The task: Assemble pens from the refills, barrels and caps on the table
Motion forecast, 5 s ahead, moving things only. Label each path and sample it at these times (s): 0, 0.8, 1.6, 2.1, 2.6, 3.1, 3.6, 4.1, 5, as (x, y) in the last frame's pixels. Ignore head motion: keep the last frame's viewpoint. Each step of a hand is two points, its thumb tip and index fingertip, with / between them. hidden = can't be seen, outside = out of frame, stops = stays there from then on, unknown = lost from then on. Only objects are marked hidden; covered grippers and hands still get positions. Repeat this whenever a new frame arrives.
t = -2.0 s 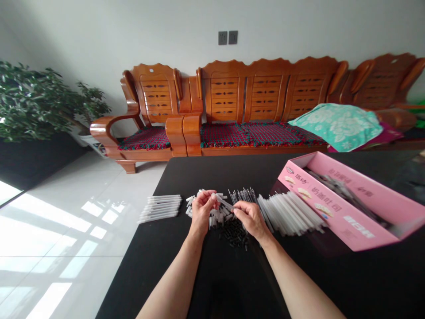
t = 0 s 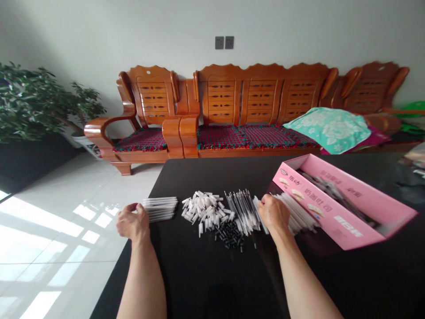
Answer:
translucent white pen barrel: hidden (256, 203) (257, 203) (247, 204) (250, 194) stops
thin pen refill: hidden hidden hidden (223, 208) (223, 223) (225, 222) (228, 207) (233, 204) hidden
left hand: (140, 205)/(139, 205) (232, 208)/(237, 202) (232, 204)/(232, 205) (226, 201)/(222, 194) (232, 211)/(233, 207) (235, 214)/(236, 212) (213, 195)/(231, 202) (228, 208)/(232, 197) (226, 228)/(232, 227)
right hand: (262, 202)/(262, 205) (260, 204)/(262, 208) (260, 203)/(261, 207) (247, 196)/(248, 203) (251, 194)/(252, 191) (252, 194)/(254, 191) (251, 194)/(253, 192) (248, 195)/(250, 194) (250, 196)/(250, 194)

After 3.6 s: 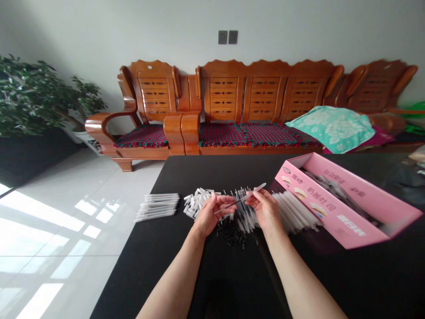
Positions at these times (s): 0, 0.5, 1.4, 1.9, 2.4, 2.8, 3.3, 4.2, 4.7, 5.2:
translucent white pen barrel: (253, 191) (249, 193) (251, 192) (249, 194) (246, 194) stops
left hand: (215, 192)/(233, 200) (230, 206)/(234, 195) (228, 225)/(233, 225) (224, 201)/(223, 205) (227, 203)/(228, 202) (229, 204)/(226, 206) (229, 205)/(227, 207) (228, 204)/(227, 207) (228, 204)/(225, 206) (225, 198)/(227, 205)
right hand: (253, 192)/(255, 190) (250, 193)/(252, 192) (252, 194)/(252, 192) (250, 194)/(251, 193) (247, 195)/(248, 194) stops

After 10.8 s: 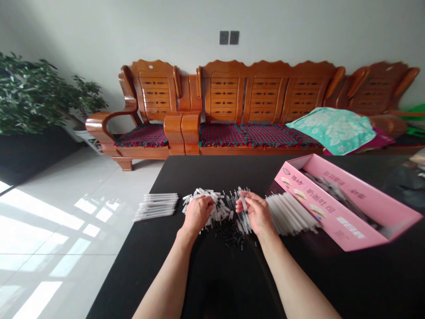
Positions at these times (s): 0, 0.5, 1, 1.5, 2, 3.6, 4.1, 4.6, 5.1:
translucent white pen barrel: (243, 200) (245, 195) (241, 198) (239, 199) (238, 201) (161, 200) hidden hidden hidden
white pen cap: hidden (207, 195) (216, 199) (219, 201) (224, 203) hidden hidden hidden hidden
left hand: (211, 206)/(214, 206) (212, 193)/(213, 193) (217, 196)/(217, 197) (222, 198)/(222, 201) (228, 201)/(227, 206) (140, 197)/(144, 196) (203, 194)/(205, 192) (227, 202)/(228, 204) (232, 202)/(231, 205)

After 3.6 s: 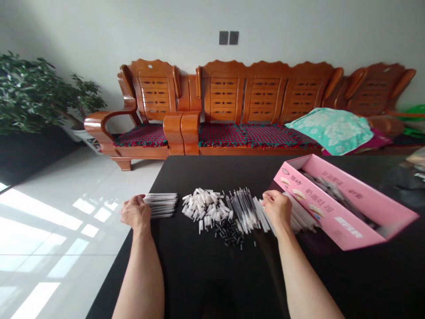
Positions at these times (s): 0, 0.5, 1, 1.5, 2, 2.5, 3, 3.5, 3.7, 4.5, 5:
translucent white pen barrel: hidden hidden (256, 203) (256, 202) (256, 202) (243, 199) (249, 194) (252, 194) (250, 194) (247, 194) (236, 201)
thin pen refill: hidden hidden hidden hidden (227, 194) (219, 198) (221, 198) (221, 200) (219, 208) (229, 209) (220, 212)
left hand: (139, 197)/(144, 196) (203, 194)/(205, 192) (226, 202)/(227, 204) (231, 202)/(230, 205) (227, 194)/(227, 198) (219, 192)/(217, 196) (209, 191)/(207, 193) (210, 191)/(208, 192) (222, 197)/(224, 197) (228, 201)/(232, 203) (209, 188)/(224, 190)

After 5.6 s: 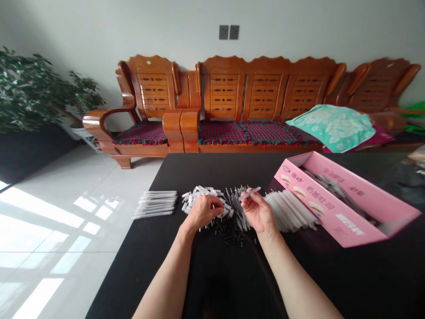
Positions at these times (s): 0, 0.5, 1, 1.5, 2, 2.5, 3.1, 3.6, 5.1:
left hand: (224, 210)/(225, 210) (228, 222)/(229, 220) (220, 195)/(221, 193) (227, 200)/(227, 199) (227, 199)/(226, 200) (229, 199)/(227, 200) (228, 195)/(227, 196) (229, 196)/(226, 204) (229, 197)/(226, 205)

